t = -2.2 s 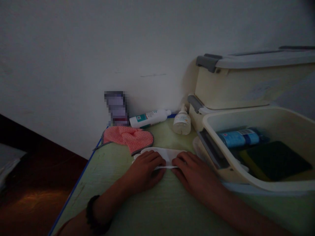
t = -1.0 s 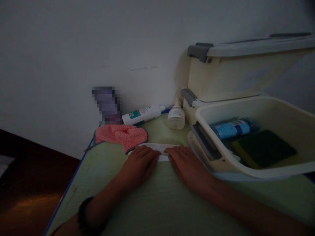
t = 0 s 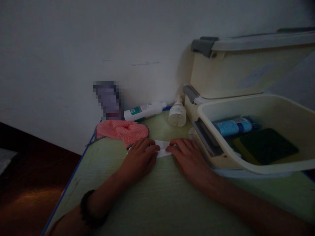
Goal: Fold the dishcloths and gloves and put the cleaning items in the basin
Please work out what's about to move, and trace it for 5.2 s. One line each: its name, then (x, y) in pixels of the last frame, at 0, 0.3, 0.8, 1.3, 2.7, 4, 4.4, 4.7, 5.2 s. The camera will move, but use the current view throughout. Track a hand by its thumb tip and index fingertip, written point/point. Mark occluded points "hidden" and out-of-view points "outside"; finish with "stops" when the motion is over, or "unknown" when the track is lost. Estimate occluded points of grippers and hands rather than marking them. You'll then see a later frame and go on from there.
left hand: (156, 154)/(159, 151) (158, 158)/(160, 153) (159, 157)/(160, 153) (156, 154)/(160, 153) (153, 152)/(159, 155) (158, 161)/(163, 154) (158, 155)/(160, 152) stops
right hand: (176, 154)/(166, 151) (174, 155)/(166, 148) (173, 155)/(167, 152) (174, 155)/(169, 154) (176, 154)/(168, 152) (177, 154)/(173, 153) (175, 153)/(170, 149) (177, 152)/(172, 153) (175, 153)/(173, 151)

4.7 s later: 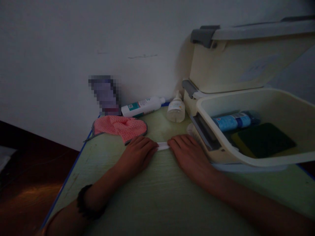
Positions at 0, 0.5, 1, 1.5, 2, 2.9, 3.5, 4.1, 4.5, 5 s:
left hand: (157, 150)/(157, 149) (156, 150)/(158, 144) (154, 147)/(159, 144) (152, 147)/(158, 146) (157, 153)/(159, 147) (154, 148)/(155, 144) (154, 146)/(155, 142) (153, 146)/(152, 144) (153, 145)/(152, 141) (152, 144)/(154, 137)
right hand: (175, 147)/(170, 148) (173, 148)/(171, 147) (174, 149)/(167, 146) (174, 149)/(165, 145) (174, 152)/(166, 144) (176, 150)/(165, 144) (173, 147)/(167, 146) (165, 149)/(161, 144) (169, 145)/(164, 144) (169, 144)/(164, 144)

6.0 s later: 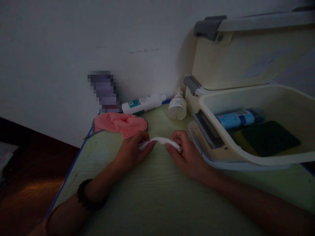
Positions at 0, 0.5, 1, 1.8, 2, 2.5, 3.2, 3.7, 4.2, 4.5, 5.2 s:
white glove: (159, 140) (158, 143) (158, 153) (163, 147) (164, 145) (158, 144) (154, 140) (156, 141) stops
left hand: (154, 143)/(148, 141) (153, 142)/(148, 141) (155, 148)/(153, 146) (157, 150)/(157, 145) (157, 146)/(156, 142) (153, 139)/(153, 140) (156, 144)/(155, 141) (156, 143)/(155, 141) (155, 142)/(154, 136) (155, 142)/(155, 136) (153, 139)/(156, 134)
right hand: (168, 146)/(170, 142) (172, 154)/(165, 153) (165, 158)/(163, 156) (173, 151)/(173, 150) (175, 149)/(175, 150) (169, 149)/(168, 147) (168, 149)/(156, 144) (166, 147)/(162, 136) (167, 143)/(163, 137) (167, 144)/(164, 138) (166, 145)/(164, 139)

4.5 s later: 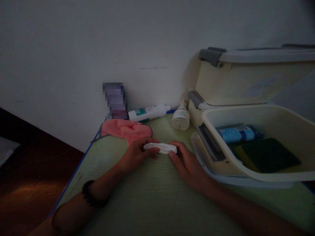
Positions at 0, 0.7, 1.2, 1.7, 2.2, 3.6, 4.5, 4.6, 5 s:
white glove: (161, 148) (162, 149) (163, 150) (166, 152) (163, 164) (159, 178) (164, 173) (164, 173) (164, 179)
left hand: (159, 150)/(159, 145) (157, 147)/(160, 142) (159, 148)/(162, 143) (161, 154)/(162, 151) (161, 157)/(163, 143) (160, 161)/(159, 168) (160, 157)/(158, 155) (159, 155)/(158, 153) (159, 158)/(157, 155)
right hand: (171, 153)/(168, 147) (170, 154)/(168, 148) (170, 153)/(170, 150) (175, 150)/(174, 143) (170, 155)/(171, 152) (169, 157)/(168, 154) (172, 156)/(168, 144) (173, 156)/(167, 150) (169, 159)/(172, 151)

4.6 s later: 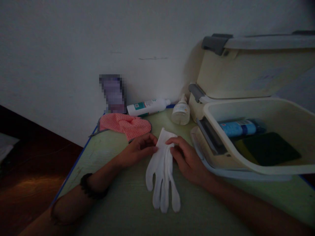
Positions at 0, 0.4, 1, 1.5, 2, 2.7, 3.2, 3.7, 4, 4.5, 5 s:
white glove: (163, 167) (163, 173) (161, 173) (155, 163) (153, 159) (159, 155) (159, 155) (158, 154) (160, 153) (165, 155) (162, 156)
left hand: (159, 150)/(157, 147) (158, 152)/(156, 149) (154, 154)/(156, 150) (152, 143)/(151, 140) (154, 139)/(151, 128) (150, 141)/(154, 140) (153, 146)/(156, 144) (152, 145)/(157, 141) (152, 152)/(158, 147) (160, 162)/(163, 146) (157, 175)/(157, 149)
right hand: (172, 150)/(166, 144) (168, 153)/(171, 145) (168, 154)/(169, 141) (176, 150)/(173, 133) (165, 160)/(163, 158) (165, 166)/(166, 147) (162, 171)/(157, 152) (162, 173)/(159, 150) (162, 171)/(166, 145) (167, 164)/(166, 146) (164, 168)/(171, 145)

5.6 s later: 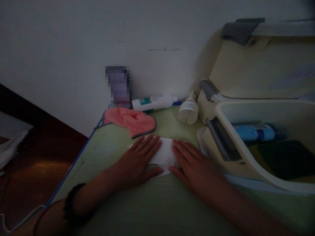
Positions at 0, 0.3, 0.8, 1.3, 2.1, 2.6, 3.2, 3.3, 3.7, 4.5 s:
white glove: (163, 153) (163, 153) (166, 151) (164, 152) (160, 154) (159, 154) (157, 157) (157, 157) (157, 156) (159, 156)
left hand: (161, 172)/(163, 144) (161, 173)/(162, 144) (157, 167)/(166, 154) (156, 170)/(167, 153) (153, 156)/(157, 156) (154, 157)/(152, 154) (151, 150)/(153, 148) (149, 149)/(154, 147) (150, 148)/(156, 143) (158, 170)/(154, 157)
right hand: (172, 167)/(173, 148) (182, 171)/(178, 168) (178, 158)/(176, 161) (177, 160)/(172, 159) (172, 157)/(172, 159) (175, 155)/(171, 153) (175, 155)/(173, 151) (176, 154)/(175, 152) (178, 152)/(177, 153) (178, 158)/(173, 154)

